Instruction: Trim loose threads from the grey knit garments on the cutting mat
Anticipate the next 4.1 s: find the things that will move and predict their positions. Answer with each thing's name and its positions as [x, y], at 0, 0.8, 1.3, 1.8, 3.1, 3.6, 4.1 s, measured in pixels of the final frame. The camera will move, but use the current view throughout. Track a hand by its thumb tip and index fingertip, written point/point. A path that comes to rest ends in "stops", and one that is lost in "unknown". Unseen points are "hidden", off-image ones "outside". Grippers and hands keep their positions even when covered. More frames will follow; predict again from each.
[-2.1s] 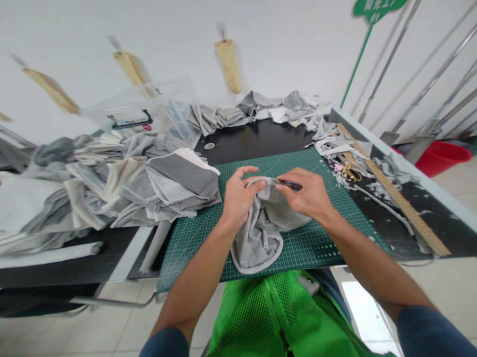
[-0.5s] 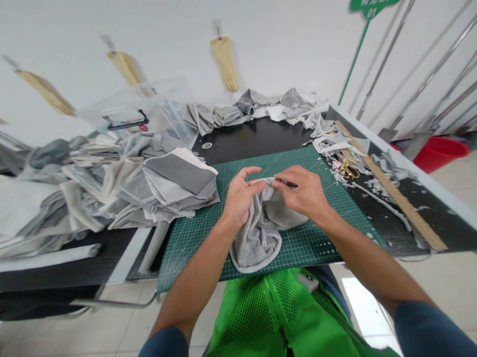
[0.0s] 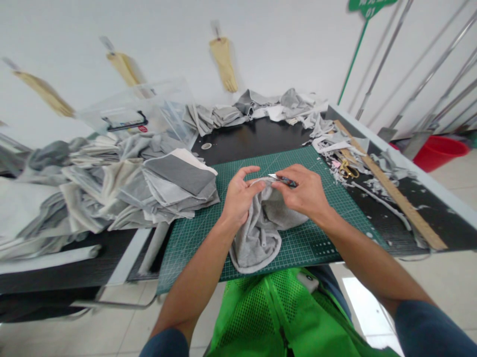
black-handled thread snips: [283, 179] [283, 183] [282, 183] [283, 184] [294, 178] [290, 182] [286, 182]
left hand: [270, 184]/[259, 170] [272, 183]/[261, 168] [272, 184]/[261, 169] [272, 184]/[261, 169] [253, 207]/[253, 203] [246, 188]/[236, 184] [268, 189]/[255, 189]
right hand: [274, 182]/[272, 179] [273, 184]/[271, 182] [273, 184]/[270, 182] [273, 183]/[270, 183] [282, 179]/[284, 182] [275, 186]/[279, 189] [275, 183]/[275, 184]

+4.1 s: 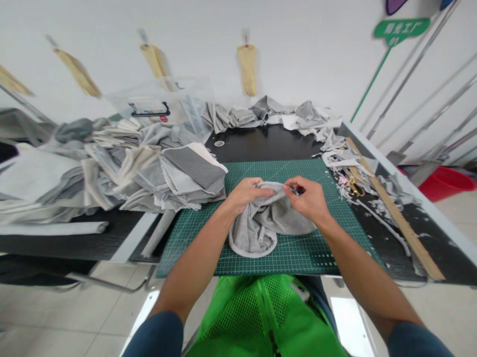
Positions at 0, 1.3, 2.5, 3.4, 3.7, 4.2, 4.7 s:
left hand: [277, 193]/[264, 192] [273, 188]/[269, 174] stops

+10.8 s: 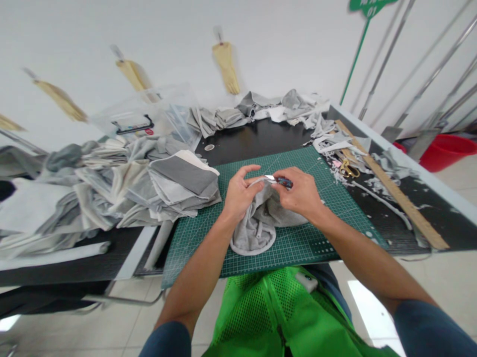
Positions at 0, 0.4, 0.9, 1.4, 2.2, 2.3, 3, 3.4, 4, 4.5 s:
left hand: [269, 183]/[260, 168] [270, 185]/[261, 168] [270, 184]/[260, 167] [269, 183]/[261, 171] [254, 183]/[240, 184] [256, 182]/[246, 179] [263, 181]/[255, 168] stops
right hand: [275, 185]/[272, 180] [276, 184]/[272, 181] [275, 185]/[271, 182] [271, 186]/[272, 170] [273, 184]/[272, 186] [272, 185]/[272, 188] [272, 184]/[269, 176] [270, 184]/[267, 179] stops

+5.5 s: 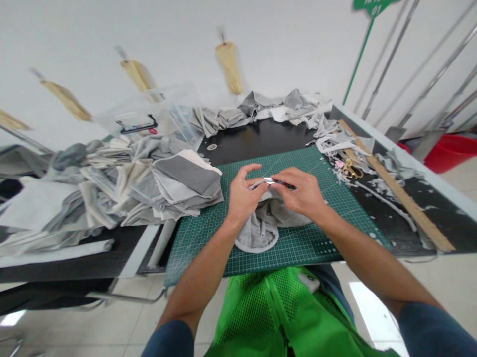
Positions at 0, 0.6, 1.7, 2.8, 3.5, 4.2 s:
black-handled thread snips: [280, 182] [282, 183] [284, 179] [283, 181] [296, 177] [291, 181]
left hand: [271, 184]/[261, 167] [274, 184]/[262, 167] [267, 182]/[258, 168] [272, 184]/[262, 167] [269, 196]/[260, 193] [260, 187]/[246, 200]
right hand: [273, 184]/[268, 182] [274, 183]/[270, 184] [277, 182]/[273, 175] [276, 184]/[272, 183] [281, 181]/[284, 182] [271, 187]/[281, 190]

